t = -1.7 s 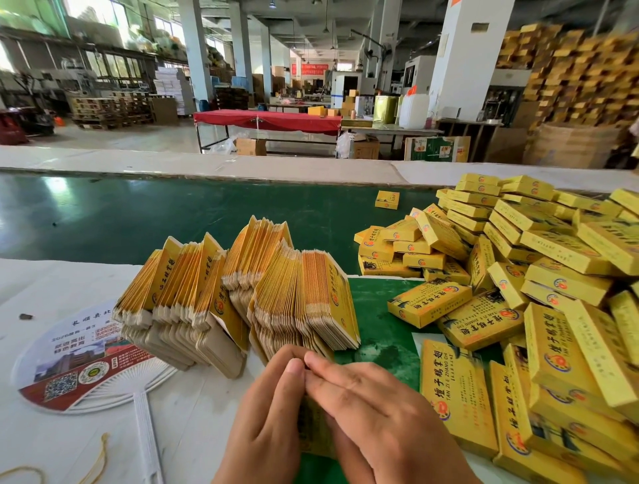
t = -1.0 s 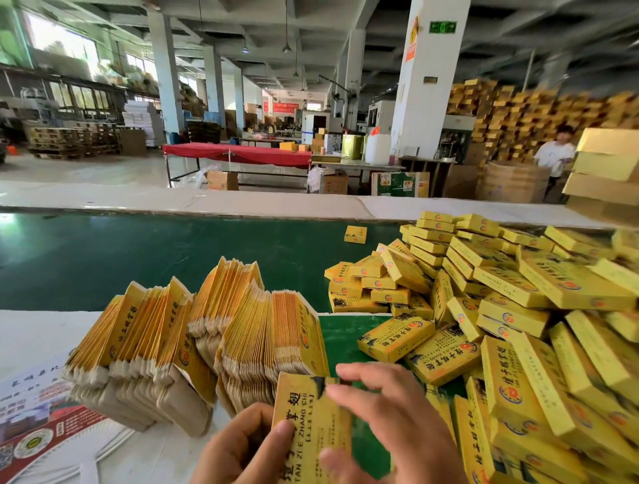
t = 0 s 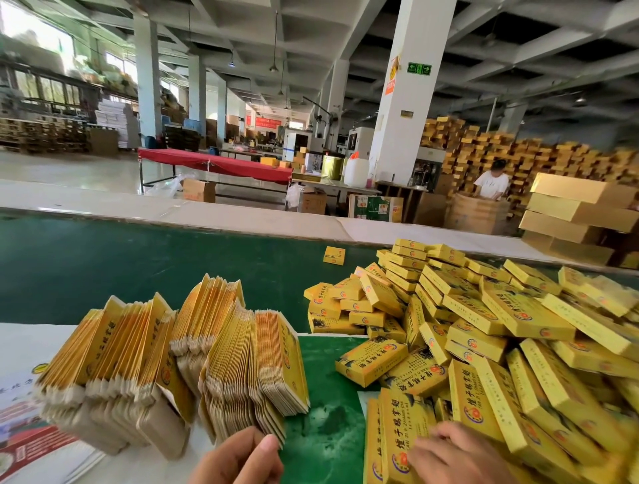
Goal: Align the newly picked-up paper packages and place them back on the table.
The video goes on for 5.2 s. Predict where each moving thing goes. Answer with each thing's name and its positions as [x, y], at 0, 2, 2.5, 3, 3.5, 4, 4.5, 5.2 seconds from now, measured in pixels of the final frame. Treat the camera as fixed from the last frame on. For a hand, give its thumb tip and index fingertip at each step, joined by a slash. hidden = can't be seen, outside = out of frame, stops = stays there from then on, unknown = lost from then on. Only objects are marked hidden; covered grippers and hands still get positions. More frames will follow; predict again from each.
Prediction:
yellow printed paper box: hidden hidden hidden outside outside outside [295, 479] outside

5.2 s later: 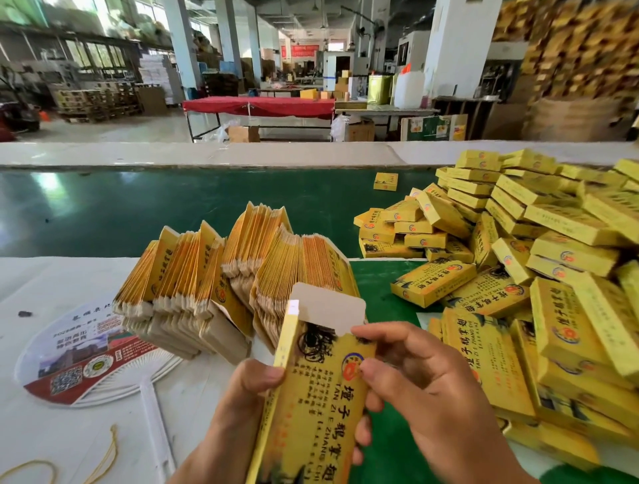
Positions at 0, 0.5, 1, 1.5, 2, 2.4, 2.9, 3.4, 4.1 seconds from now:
yellow printed paper box: [315, 404] [342, 399] [352, 431] [332, 415] [332, 422] [327, 417] [335, 421] [338, 428] [344, 381]
left hand: [282, 440]/[340, 400] [351, 391]/[318, 320] [344, 390]/[322, 379] [316, 357]/[311, 347] [317, 361]/[317, 356] [320, 355]/[305, 310] [318, 359]/[316, 352] [335, 360]/[325, 338] [379, 445]/[346, 334]
right hand: [361, 373]/[350, 344] [372, 357]/[365, 348] [366, 359]/[363, 374] [365, 358]/[357, 309] [360, 367]/[359, 380] [356, 376]/[353, 327] [356, 367]/[347, 347] [365, 359]/[359, 360] [372, 348]/[372, 356]

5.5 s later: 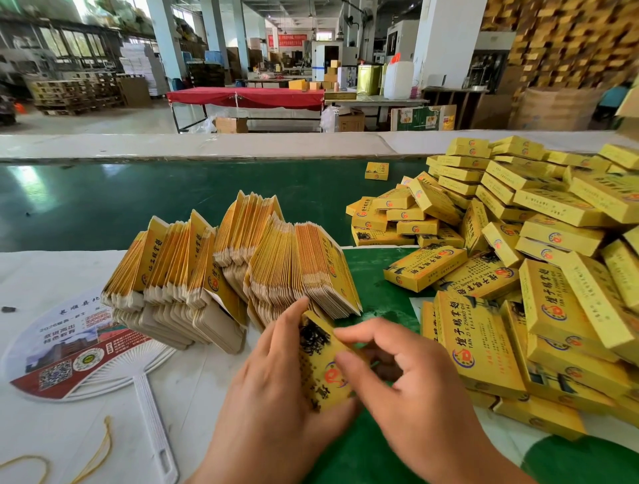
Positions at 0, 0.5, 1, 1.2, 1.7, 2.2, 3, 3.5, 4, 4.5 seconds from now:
yellow printed paper box: [324, 364] [366, 370] [344, 366] [345, 366] [336, 369] [327, 393] [323, 382] [327, 378] [326, 380] [330, 355]
left hand: [377, 412]/[326, 295] [340, 392]/[345, 352] [319, 354]/[299, 316] [323, 356]/[315, 311] [318, 347]/[308, 345] [322, 348]/[307, 351] [320, 354]/[300, 356] [313, 351]/[319, 325] [319, 349]/[317, 329] [370, 410]/[330, 314]
right hand: [334, 352]/[329, 334] [376, 316]/[359, 341] [369, 343]/[351, 322] [368, 340]/[351, 318] [352, 349]/[367, 305] [353, 354]/[353, 345] [348, 354]/[356, 352] [352, 353]/[344, 323] [351, 348]/[344, 332] [348, 338]/[348, 330]

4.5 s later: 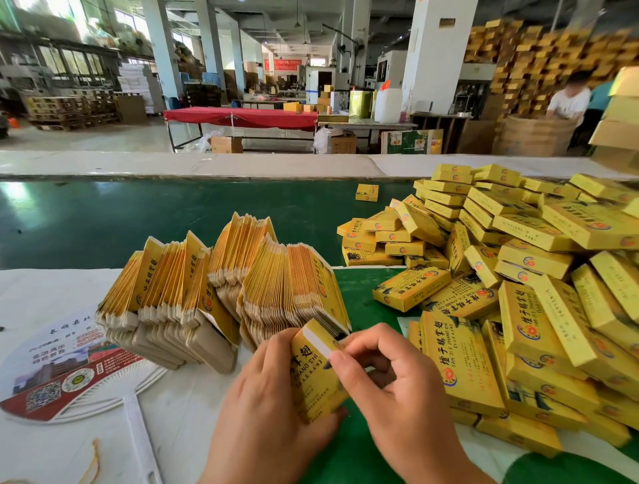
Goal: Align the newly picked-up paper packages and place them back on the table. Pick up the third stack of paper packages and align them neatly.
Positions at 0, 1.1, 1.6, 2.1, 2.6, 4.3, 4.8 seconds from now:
yellow printed paper box: [319, 374] [321, 380] [314, 402] [315, 404] [313, 403] [478, 357] [478, 357]
left hand: [358, 428]/[320, 334] [343, 408]/[340, 338] [281, 336]/[305, 340] [321, 356]/[320, 366] [308, 354]/[324, 362] [450, 320]/[413, 310] [338, 334]/[333, 339]
right hand: [336, 357]/[337, 350] [336, 360]/[326, 313] [312, 385]/[296, 334] [325, 374]/[310, 342] [326, 379]/[308, 345] unknown

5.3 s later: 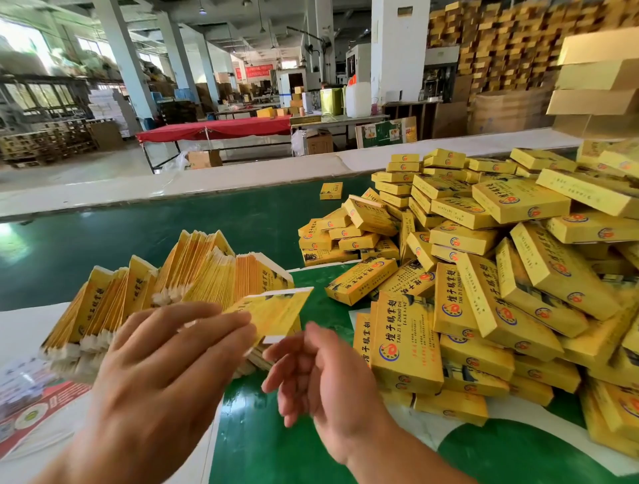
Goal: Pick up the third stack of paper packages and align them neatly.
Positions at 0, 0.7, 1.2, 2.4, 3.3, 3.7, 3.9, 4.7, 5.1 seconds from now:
yellow printed paper box: [265, 312] [222, 405] [191, 440] [206, 427] [234, 435] [238, 416] [229, 413] [208, 444] [219, 452]
left hand: [242, 349]/[255, 333] [193, 341]/[268, 354] [199, 352]/[272, 358] [232, 407]/[262, 383] [213, 360]/[255, 376] [250, 379]/[256, 380] [238, 386]/[256, 380] [233, 398]/[223, 349] [247, 411]/[236, 373]
right hand: [292, 328]/[258, 365] [238, 385]/[267, 388] [214, 429]/[222, 348] [238, 385]/[237, 397] [264, 349]/[281, 392] [275, 345]/[281, 371] [275, 346]/[276, 325] [272, 355]/[286, 382] [263, 362]/[285, 386]

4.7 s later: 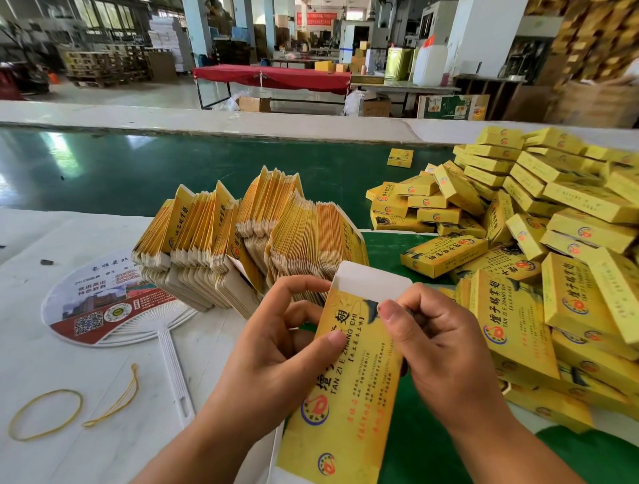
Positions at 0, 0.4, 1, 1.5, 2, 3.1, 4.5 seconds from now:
yellow printed paper box: [344, 384] [354, 394] [350, 391] [344, 400] [346, 400] [346, 341] [341, 358]
left hand: [343, 343]/[332, 291] [354, 359]/[340, 319] [337, 328]/[315, 293] [333, 333]/[318, 324] [325, 323]/[326, 328] [379, 394]/[341, 313] [340, 402]/[346, 297]
right hand: [386, 309]/[392, 340] [377, 315]/[389, 344] [364, 325]/[372, 293] [366, 326]/[350, 313] [365, 327]/[349, 315] [377, 305]/[384, 330] [390, 297]/[385, 309]

